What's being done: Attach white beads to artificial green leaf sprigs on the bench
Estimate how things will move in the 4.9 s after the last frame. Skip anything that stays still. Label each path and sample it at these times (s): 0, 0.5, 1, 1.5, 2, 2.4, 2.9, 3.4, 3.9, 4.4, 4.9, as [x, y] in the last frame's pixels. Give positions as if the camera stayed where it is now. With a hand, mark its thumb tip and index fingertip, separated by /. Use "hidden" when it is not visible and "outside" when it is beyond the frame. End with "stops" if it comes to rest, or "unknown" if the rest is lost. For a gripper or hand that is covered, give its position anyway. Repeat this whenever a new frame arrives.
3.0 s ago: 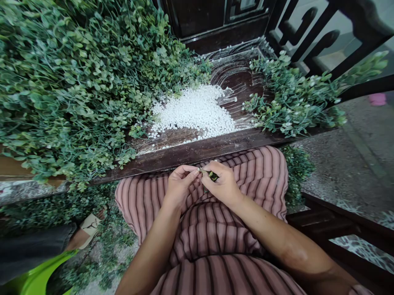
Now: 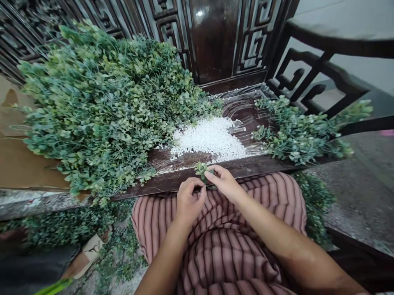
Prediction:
green artificial leaf sprig: [203, 172] [216, 174] [218, 179] [218, 179] [218, 188] [224, 178] [218, 188] [217, 194] stops
left hand: [202, 188]/[203, 188] [204, 188]/[205, 186] [220, 178]/[215, 174] [219, 178]/[215, 174] [218, 184]/[222, 176] [200, 176]/[201, 168] [176, 166]/[177, 166] [211, 182]/[209, 179] [214, 187]/[209, 184] stops
right hand: [203, 173]/[205, 174] [219, 172]/[219, 175] [218, 182]/[220, 186] [219, 178]/[222, 178] [217, 182]/[216, 181] [224, 168]/[227, 171] [216, 180]/[215, 178] [213, 183]/[213, 188] [214, 189]/[214, 194] [216, 188]/[216, 195] [216, 189]/[217, 195]

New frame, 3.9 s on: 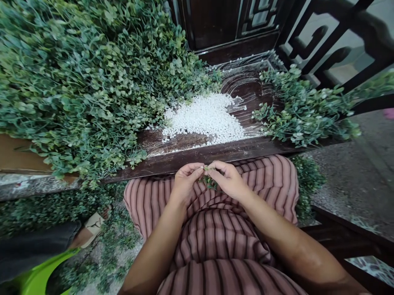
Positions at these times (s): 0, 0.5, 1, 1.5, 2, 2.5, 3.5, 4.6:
green artificial leaf sprig: [209, 177] [210, 178] [211, 178] [212, 179] [212, 178] [214, 178] [216, 169] [228, 168]
left hand: [206, 170]/[201, 166] [206, 171]/[201, 168] [208, 171]/[203, 168] [208, 171]/[204, 169] [209, 172]/[206, 170] [212, 169]/[210, 169] [213, 167]/[208, 168] [193, 145]/[194, 147]
right hand: [207, 172]/[206, 177] [208, 171]/[209, 178] [209, 172]/[210, 178] [210, 173]/[212, 180] [210, 172]/[212, 179] [209, 170]/[210, 176] [211, 172]/[212, 166] [224, 157]/[224, 162]

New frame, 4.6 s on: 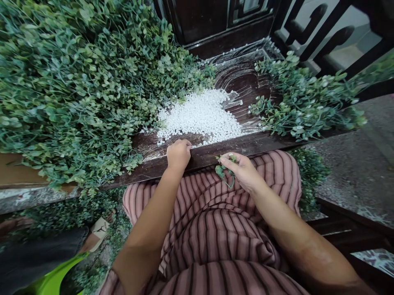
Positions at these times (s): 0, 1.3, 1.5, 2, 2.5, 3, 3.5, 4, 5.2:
green artificial leaf sprig: [225, 170] [216, 179] [217, 181] [216, 181] [215, 181] [216, 181] [216, 182] [216, 183] [218, 180]
left hand: [189, 147]/[191, 148] [205, 174]/[204, 170] [207, 174]/[206, 171] [210, 173]/[209, 170] [209, 177]/[211, 173] [203, 172]/[204, 168] [204, 177]/[204, 173] [204, 177]/[203, 174] [210, 177]/[209, 172]
right hand: [220, 159]/[221, 163] [212, 172]/[210, 178] [212, 173]/[210, 180] [212, 174]/[211, 179] [210, 174]/[211, 179] [210, 172]/[211, 177] [211, 175]/[210, 181] [210, 176]/[210, 182] [213, 177]/[214, 183]

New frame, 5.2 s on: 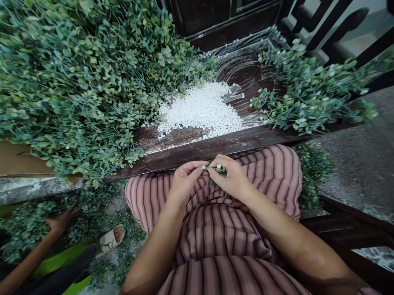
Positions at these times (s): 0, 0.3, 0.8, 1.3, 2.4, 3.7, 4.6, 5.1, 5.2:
left hand: [207, 168]/[206, 164] [206, 167]/[205, 164] [206, 171]/[205, 166] [207, 173]/[206, 168] [214, 169]/[211, 162] [159, 139]/[162, 139] [210, 167]/[208, 164] [212, 170]/[210, 167] [212, 169]/[210, 168]
right hand: [210, 169]/[211, 175] [210, 169]/[211, 176] [211, 170]/[212, 176] [209, 173]/[210, 178] [226, 161]/[224, 166] [213, 163]/[214, 165] [215, 164]/[218, 169] [218, 168]/[219, 173] [218, 168]/[219, 173]

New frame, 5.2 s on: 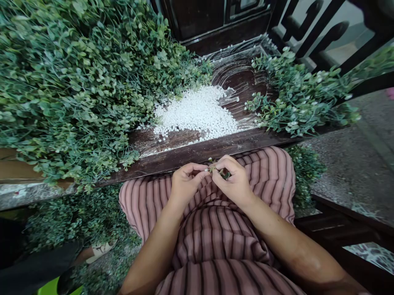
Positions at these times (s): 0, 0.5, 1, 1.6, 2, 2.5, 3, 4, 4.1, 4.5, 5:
right hand: [215, 171]/[216, 176] [215, 171]/[216, 176] [215, 171]/[217, 177] [213, 169]/[212, 173] [211, 169]/[214, 175] [211, 171]/[213, 178] [212, 170]/[214, 177] [208, 169]/[204, 173] [208, 169]/[205, 174] [209, 168]/[208, 174] [210, 167]/[209, 171]

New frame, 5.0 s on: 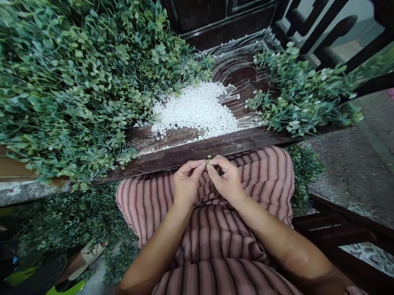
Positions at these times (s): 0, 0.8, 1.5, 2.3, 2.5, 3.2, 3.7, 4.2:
green artificial leaf sprig: [212, 166] [215, 167] [217, 166] [216, 166] [217, 166] [216, 165] [272, 156] hidden
left hand: [204, 165]/[204, 163] [206, 166]/[211, 163] [209, 165]/[213, 163] [209, 164]/[209, 163] [210, 164]/[210, 162] [210, 164]/[208, 162] [198, 161]/[195, 157] [149, 138]/[151, 135]
right hand: [209, 166]/[207, 171] [212, 167]/[213, 173] [214, 164]/[213, 169] [213, 165]/[213, 173] [214, 163]/[213, 171] [212, 165]/[213, 172] [262, 153]/[260, 159] [298, 155]/[293, 153]

